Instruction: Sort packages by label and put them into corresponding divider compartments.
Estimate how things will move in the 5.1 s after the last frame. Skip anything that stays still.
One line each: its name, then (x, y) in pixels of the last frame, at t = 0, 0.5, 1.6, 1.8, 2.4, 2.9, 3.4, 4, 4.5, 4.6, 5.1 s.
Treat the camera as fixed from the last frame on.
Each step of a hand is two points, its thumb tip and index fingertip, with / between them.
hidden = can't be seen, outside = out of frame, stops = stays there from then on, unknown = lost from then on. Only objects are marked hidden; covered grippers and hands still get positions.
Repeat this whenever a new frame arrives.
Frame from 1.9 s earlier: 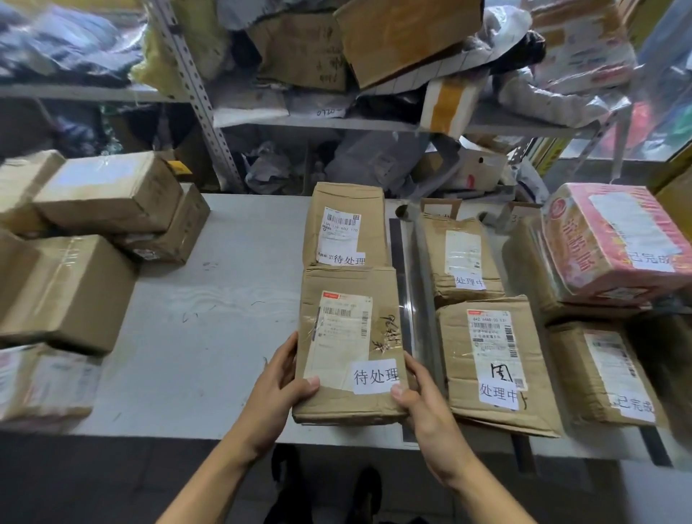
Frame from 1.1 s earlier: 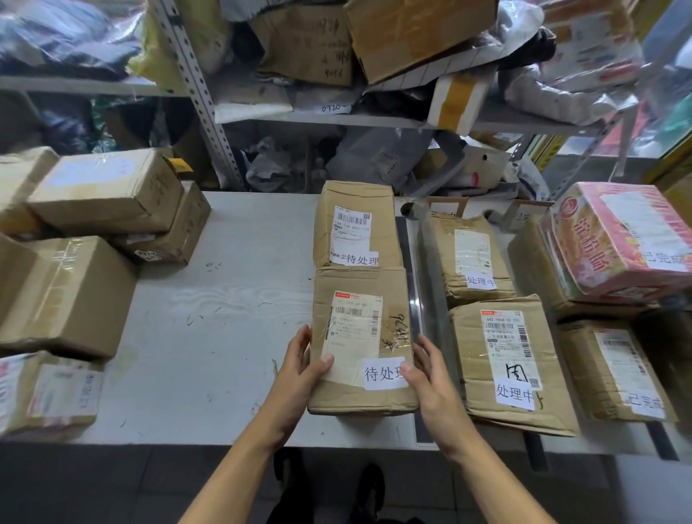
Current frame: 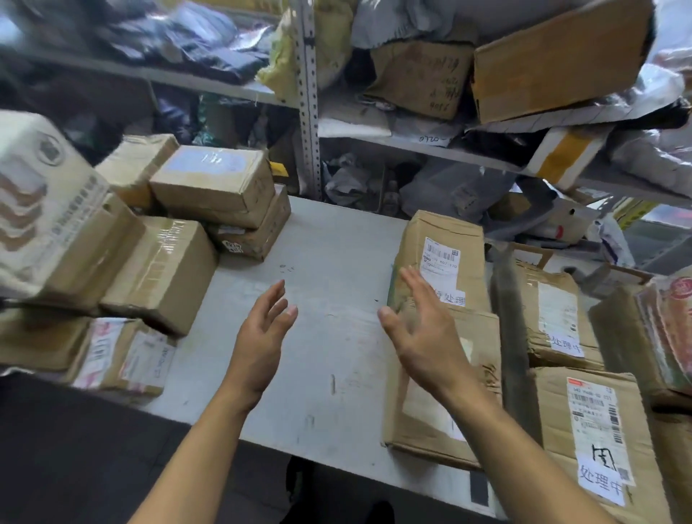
brown taped box labeled 异常件: (213, 184) (213, 184) (217, 178) (222, 171) (383, 199) (672, 329) outside outside outside outside outside
left hand: (296, 303)/(285, 277) (168, 237)/(167, 222) (229, 193)/(198, 193) (232, 189)/(199, 182) (352, 216)/(338, 180) (620, 342)/(571, 273) outside outside outside outside outside
right hand: (380, 305)/(401, 265) (244, 217)/(266, 210) (263, 169)/(268, 168) (261, 171)/(278, 177) (436, 217)/(425, 200) outside/(662, 334) outside outside outside outside outside

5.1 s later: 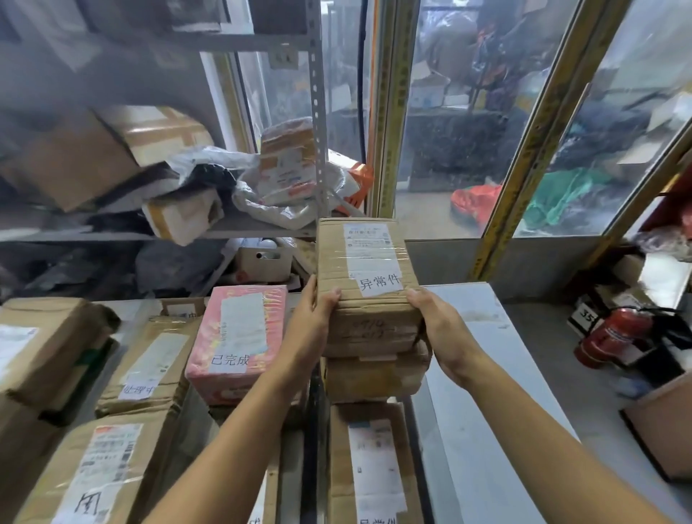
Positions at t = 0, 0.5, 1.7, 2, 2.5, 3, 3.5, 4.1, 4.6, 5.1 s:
brown taped box labeled 异常件: (368, 281) (368, 284) (243, 319) stops
left hand: (338, 288)/(339, 269) (340, 291)/(336, 271) outside outside outside outside outside outside outside outside
right hand: (409, 287)/(391, 289) (408, 287)/(395, 283) outside outside outside outside outside outside outside outside

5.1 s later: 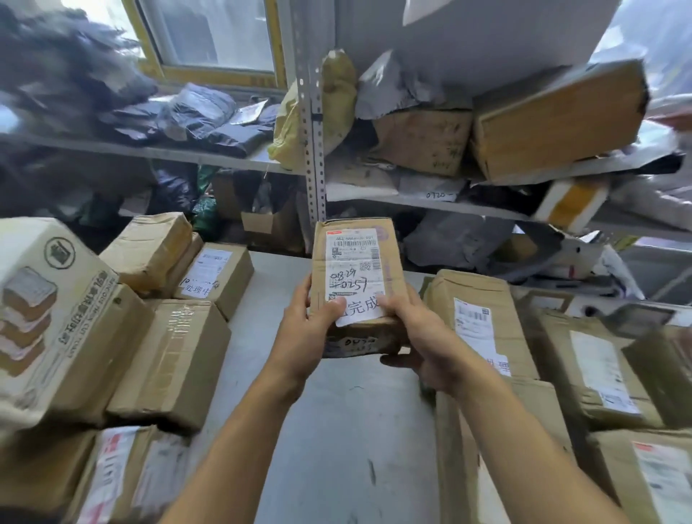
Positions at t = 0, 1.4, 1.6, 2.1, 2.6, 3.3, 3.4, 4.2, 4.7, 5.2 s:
small brown 已完成 box with handwritten numbers: (359, 284) outside outside outside outside outside outside stops
left hand: (340, 293)/(325, 267) outside outside outside outside outside outside outside (450, 451)/(427, 404) (236, 449)/(199, 402)
right hand: (378, 299)/(374, 280) outside outside outside outside outside outside outside (520, 473)/(503, 383) (307, 411)/(299, 335)

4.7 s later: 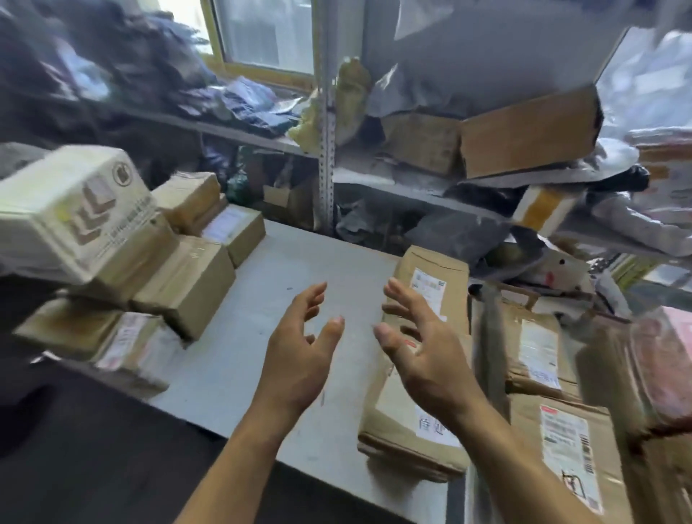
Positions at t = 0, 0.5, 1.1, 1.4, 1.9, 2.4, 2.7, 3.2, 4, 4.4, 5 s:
cream carton with toast pictures: (76, 211) (76, 211) (76, 211) (66, 210) (107, 171) (262, 229) (326, 259) (379, 268) (375, 221) (409, 230) (572, 297)
left hand: (338, 314)/(328, 280) (199, 270)/(184, 244) outside outside/(11, 190) (32, 169)/(43, 156) (233, 228)/(258, 220) (320, 269)/(339, 261) (331, 259)/(349, 267) (362, 235)/(340, 214) (374, 239)/(375, 207) (531, 302)/(529, 281)
right hand: (373, 324)/(385, 278) (251, 271)/(259, 231) (54, 198)/(89, 183) (38, 189)/(73, 186) (101, 186)/(114, 183) (261, 224)/(297, 251) (333, 266)/(347, 267) (411, 280)/(400, 278) (364, 237)/(406, 225) (428, 245)/(427, 246) (617, 323)/(574, 309)

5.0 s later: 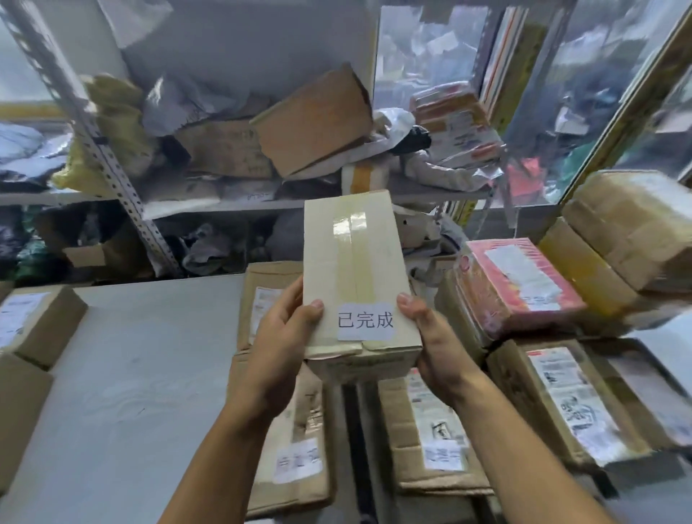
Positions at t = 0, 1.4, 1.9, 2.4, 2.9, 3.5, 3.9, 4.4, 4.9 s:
cream carton with toast pictures: (357, 283) (520, 245) (523, 242) (516, 240) stops
left hand: (322, 305)/(324, 278) (564, 227)/(521, 215) (540, 223)/(502, 198) (354, 247)/(338, 220) outside outside outside outside outside
right hand: (395, 295)/(373, 289) (590, 225)/(571, 242) (601, 210)/(597, 188) (377, 257)/(369, 217) (25, 386)/(32, 331) outside outside outside outside

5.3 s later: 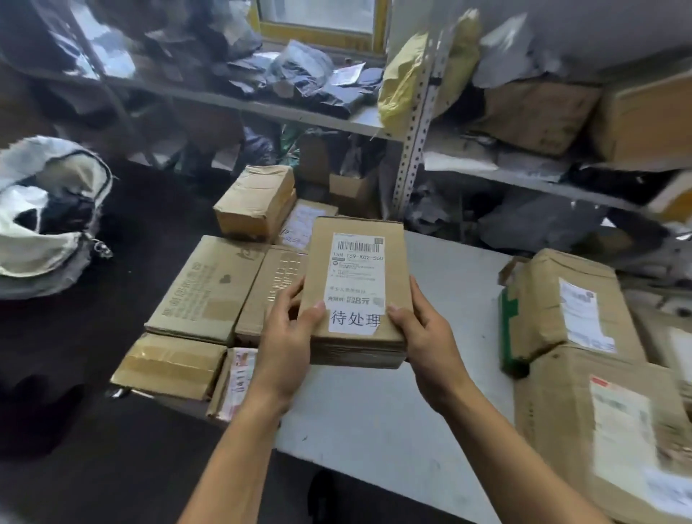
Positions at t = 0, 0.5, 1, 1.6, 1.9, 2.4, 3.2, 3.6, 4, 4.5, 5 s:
smooth brown 待处理 box with barcode label: (357, 290) (511, 335) (583, 296) (549, 282) (552, 289) (556, 288) (573, 290) stops
plain brown box with shiny tape strip: (270, 292) (270, 292) (270, 292) (270, 292) (270, 292) (270, 292) (270, 292) (270, 292) (284, 284) (292, 290) (369, 302)
left hand: (322, 304)/(313, 274) (578, 381)/(560, 345) (638, 307)/(620, 280) (613, 289)/(592, 264) (616, 293)/(598, 266) (626, 285)/(593, 254) (451, 293)/(429, 269) (282, 303)/(272, 290) (303, 312)/(271, 285) (320, 316)/(282, 285) (389, 308)/(360, 278)
right hand: (389, 304)/(387, 273) (655, 402)/(661, 361) outside (665, 305)/(658, 279) (673, 316)/(660, 291) (686, 306)/outside (499, 301)/(495, 249) (345, 308)/(348, 277) (308, 314)/(314, 295) (329, 312)/(335, 297) (389, 284)/(378, 297)

